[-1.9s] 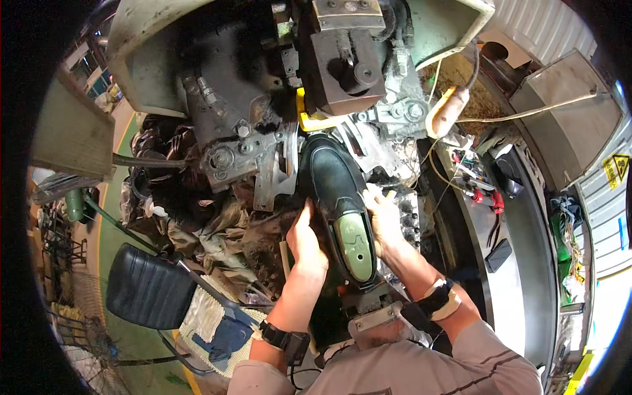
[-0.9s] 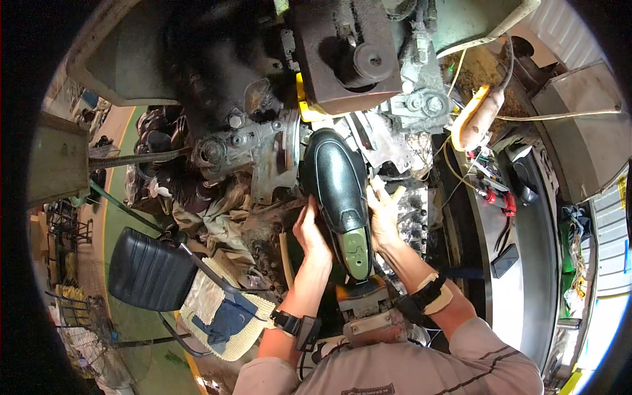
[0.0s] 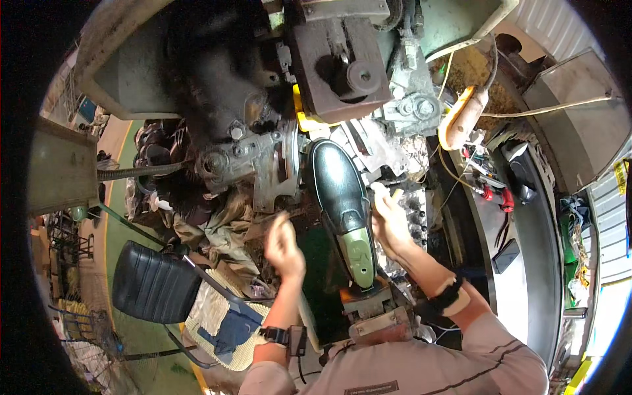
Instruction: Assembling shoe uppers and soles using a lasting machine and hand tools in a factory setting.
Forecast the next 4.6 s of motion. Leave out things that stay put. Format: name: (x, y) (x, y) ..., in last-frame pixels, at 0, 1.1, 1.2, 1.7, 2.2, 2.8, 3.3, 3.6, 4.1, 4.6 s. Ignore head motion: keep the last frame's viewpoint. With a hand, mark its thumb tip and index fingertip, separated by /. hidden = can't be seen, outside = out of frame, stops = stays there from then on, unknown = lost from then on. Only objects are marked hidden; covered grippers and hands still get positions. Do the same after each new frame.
black loafer on green last: hidden hidden hidden hidden hidden (329, 277) (308, 336) (442, 323) (520, 311) (534, 364)
left hand: (283, 228)/(280, 221) (307, 265)/(304, 254) (305, 241)/(312, 229) (315, 218)/(337, 206) (343, 242)/(347, 229) (333, 284)/(323, 270) (198, 300)/(207, 282) (342, 250)/(356, 237) (498, 283)/(490, 278) (513, 281)/(511, 273)
right hand: (377, 200)/(370, 188) (366, 207)/(354, 200) (364, 204)/(345, 205) (368, 205)/(335, 215) (378, 202)/(361, 205) (394, 217)/(391, 211) (361, 355)/(365, 312) (438, 361)/(484, 309) (528, 325)/(526, 318) (527, 368)/(523, 370)

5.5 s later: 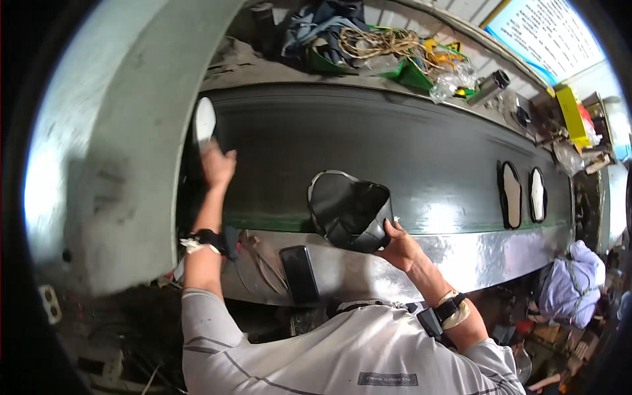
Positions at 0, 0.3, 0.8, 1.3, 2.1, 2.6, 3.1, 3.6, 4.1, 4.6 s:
black leather shoe upper: (352, 212) (370, 218) (429, 226) (439, 252) (369, 251) (376, 268) (374, 286) (283, 346) (241, 377) (215, 381)
green shoe last with white insole: (204, 122) (206, 131) (339, 222) (394, 279) (397, 282) (407, 303) (409, 338) outside outside outside
left hand: (232, 150)/(215, 142) (214, 164)/(190, 159) (331, 256)/(345, 241) (388, 278)/(400, 270) (351, 215)/(343, 219) (379, 246)/(355, 241) (368, 277)/(352, 277) outside outside outside
right hand: (392, 218)/(383, 213) (418, 235)/(399, 229) (473, 265)/(461, 261) (469, 286)/(463, 275) (390, 307)/(417, 273) (402, 317)/(417, 291) (406, 297)/(398, 280) outside/(296, 389) outside outside

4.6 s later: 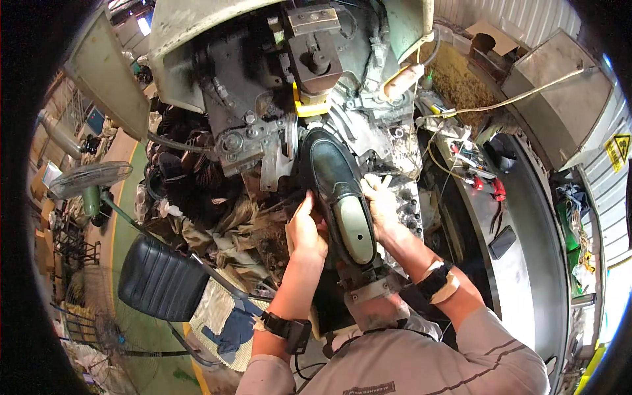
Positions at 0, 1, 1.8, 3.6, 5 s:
black leather shoe upper: (334, 183) (330, 171) (337, 166) (335, 170) (371, 190)
green shoe last with white insole: (354, 227) (352, 237) (359, 234) (354, 229) (329, 211)
left hand: (310, 190)/(322, 190) (312, 195)/(320, 191) (307, 193)/(313, 192) (340, 269)/(329, 256) (417, 199)/(417, 190)
right hand: (363, 180)/(363, 174) (360, 178)/(365, 170) (369, 173)/(368, 171) (365, 189)/(354, 194) (428, 328)/(473, 276)

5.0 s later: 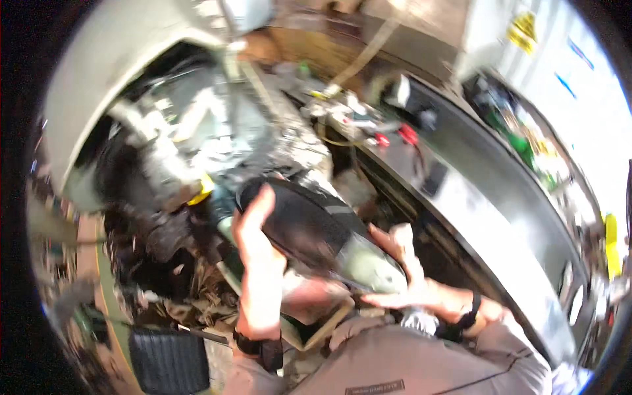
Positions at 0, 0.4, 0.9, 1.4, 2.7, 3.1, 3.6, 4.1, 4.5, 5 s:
black loafer on green last: (318, 237) (464, 222) (541, 252) (559, 266) stops
black leather shoe upper: (423, 111) (423, 111) (423, 111) (423, 111) (487, 234) (500, 247) (513, 242) (499, 242) (462, 241) (455, 237)
green shoe last with white insole: (399, 92) (399, 92) (399, 92) (399, 92) (453, 135) (490, 202) (494, 228) (494, 228) (489, 245) (475, 248)
left hand: (266, 190)/(272, 180) (429, 177)/(429, 182) (389, 227)/(393, 215) (434, 151)/(429, 128) (438, 138)/(447, 127) (476, 228)/(488, 227) (504, 221)/(499, 219) (503, 219)/(498, 215) (493, 197)/(491, 207) (483, 196)/(477, 195)
right hand: (369, 302)/(382, 232) (483, 245)/(487, 225) (558, 264)/(555, 269) (474, 241)/(474, 235) (508, 245)/(501, 255) (514, 271)/(508, 264) (527, 275)/(524, 268) (530, 266)/(527, 260) (483, 268)/(490, 255) (465, 254)/(482, 251)

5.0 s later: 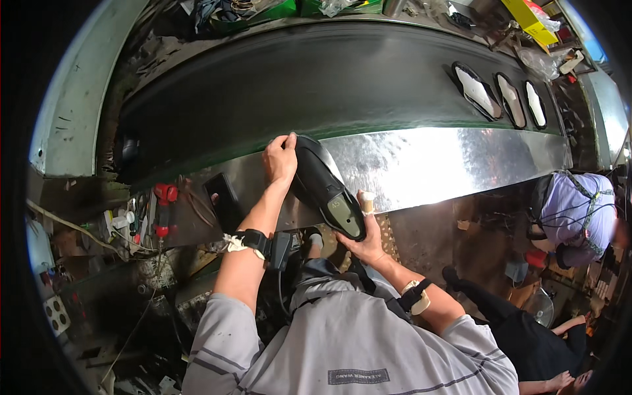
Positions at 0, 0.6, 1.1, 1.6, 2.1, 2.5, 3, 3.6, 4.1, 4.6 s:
black leather shoe upper: (320, 181) (321, 201) (311, 223) (241, 330) (215, 384) (200, 372) stops
green shoe last with white insole: (342, 212) (351, 229) (349, 265) (294, 374) outside outside (233, 394) stops
left hand: (292, 134)/(285, 138) (309, 163)/(287, 160) (265, 193)/(258, 196) (188, 384)/(192, 375) outside outside outside outside/(213, 392) stops
right hand: (337, 234)/(353, 203) (349, 247)/(360, 209) (328, 215)/(329, 194) (233, 363)/(229, 353) outside (195, 392)/(194, 389) (195, 386)/(193, 380) (193, 383)/(191, 376) (195, 390)/(189, 380) (196, 388)/(189, 375)

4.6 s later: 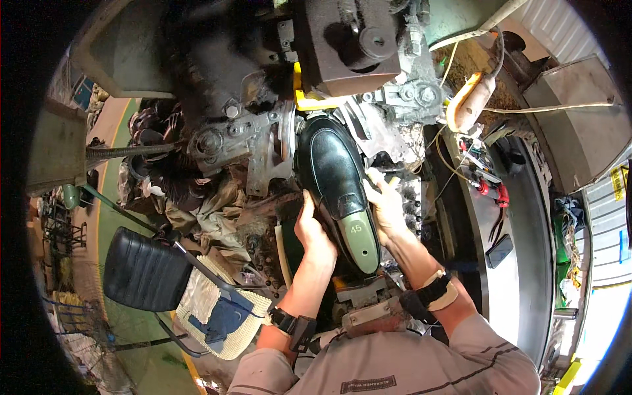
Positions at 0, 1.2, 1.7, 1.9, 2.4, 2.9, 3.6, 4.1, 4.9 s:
left hand: (307, 192)/(322, 187) (301, 190)/(318, 185) (313, 201)/(331, 192) (313, 205)/(328, 195) (251, 274)/(251, 272) (282, 296)/(279, 291) (309, 202)/(327, 190) (339, 234)/(345, 220) (313, 305)/(304, 281)
right hand: (365, 183)/(365, 170) (368, 178)/(360, 172) (371, 193)/(342, 198) (372, 193)/(344, 196) (424, 215)/(424, 214) (418, 252)/(417, 255) (369, 183)/(347, 187) (375, 195)/(369, 190) (401, 237)/(396, 230)

